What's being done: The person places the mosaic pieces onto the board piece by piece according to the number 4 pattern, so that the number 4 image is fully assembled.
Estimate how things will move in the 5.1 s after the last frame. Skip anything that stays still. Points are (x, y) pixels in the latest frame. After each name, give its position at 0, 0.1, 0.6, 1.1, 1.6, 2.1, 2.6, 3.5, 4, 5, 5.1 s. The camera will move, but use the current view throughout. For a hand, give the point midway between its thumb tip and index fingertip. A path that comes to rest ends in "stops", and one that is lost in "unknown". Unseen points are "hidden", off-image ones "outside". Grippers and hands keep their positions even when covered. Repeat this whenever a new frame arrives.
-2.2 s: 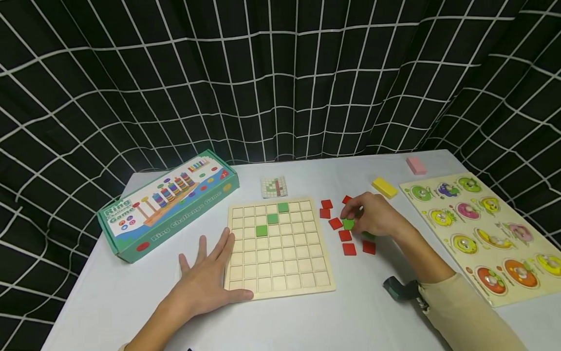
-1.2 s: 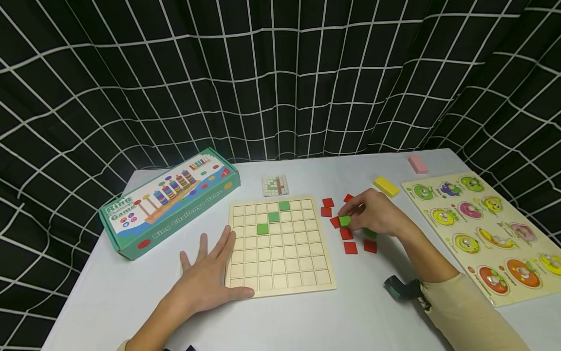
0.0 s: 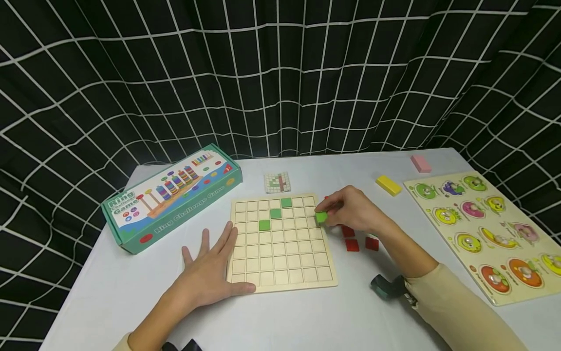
light green square tile: (321, 217) (318, 216) (306, 216) (292, 221) (278, 227) (266, 232) (254, 236) stops
right hand: (327, 217) (324, 217) (311, 218) (299, 224) (285, 230) (273, 234) (261, 239) (259, 240) (260, 239) (288, 225) (292, 223)

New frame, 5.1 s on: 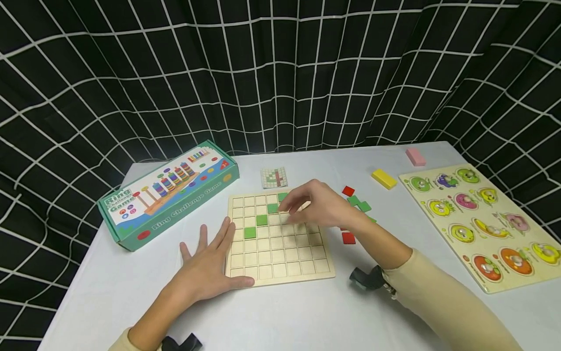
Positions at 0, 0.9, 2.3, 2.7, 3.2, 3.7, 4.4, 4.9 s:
green square tile: (365, 206) hidden (364, 206) (364, 206) (363, 205) (364, 204) (353, 204) (340, 208)
right hand: (289, 218) (337, 206) (367, 206) (369, 208) (366, 205) (367, 204) (357, 204) (344, 209)

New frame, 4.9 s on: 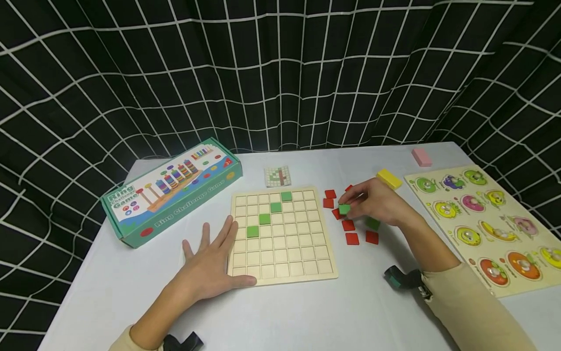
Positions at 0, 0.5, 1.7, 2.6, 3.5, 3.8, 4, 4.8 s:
green square tile: (345, 209) (332, 212) (296, 223) (276, 232) (257, 243) (253, 243) stops
right hand: (348, 209) (337, 214) (301, 226) (282, 236) (265, 245) (261, 246) stops

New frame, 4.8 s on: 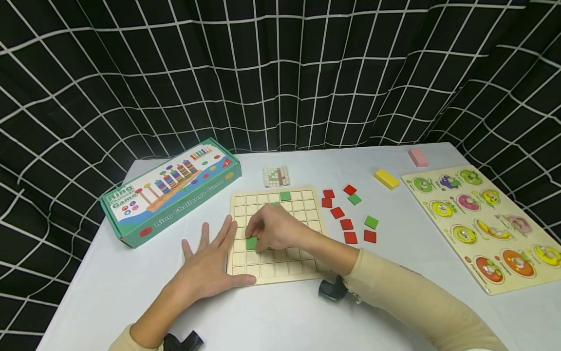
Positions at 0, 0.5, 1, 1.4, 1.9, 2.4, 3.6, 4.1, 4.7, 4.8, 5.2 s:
light green square tile: (371, 222) (371, 222) (371, 222) (371, 222) (371, 222) (371, 222) (371, 222) (369, 221) (366, 217) (365, 215) (364, 212)
right hand: (259, 246) (263, 243) (272, 229) (294, 219) (318, 214) (347, 214) (373, 226) (370, 223) (368, 218) (368, 217) (368, 213)

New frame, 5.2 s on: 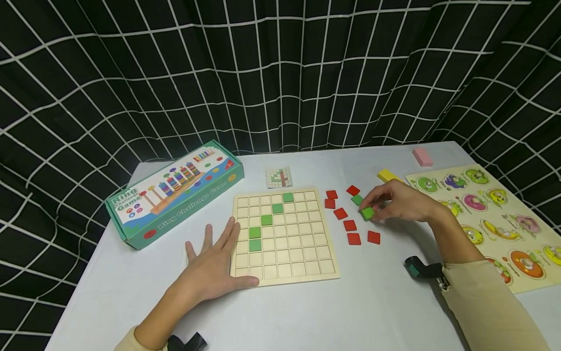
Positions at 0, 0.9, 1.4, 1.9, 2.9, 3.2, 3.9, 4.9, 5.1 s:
light green square tile: (367, 213) (356, 213) (341, 217) (320, 222) (288, 236) (281, 238) (272, 242) (267, 243) (268, 244)
right hand: (371, 214) (359, 214) (345, 219) (326, 224) (294, 238) (286, 241) (278, 245) stops

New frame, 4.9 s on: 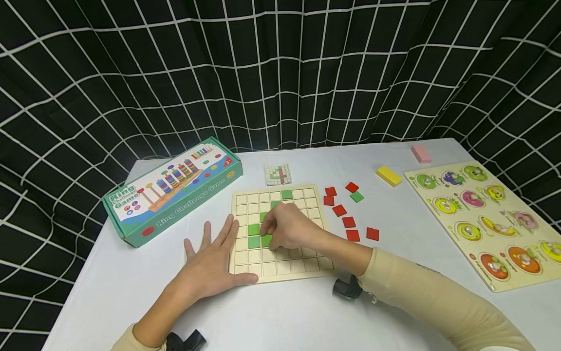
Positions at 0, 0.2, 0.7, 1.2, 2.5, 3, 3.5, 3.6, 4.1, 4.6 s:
right hand: (273, 243) (273, 243) (276, 240) (281, 232) (335, 198) (350, 193) (361, 196) (361, 196) stops

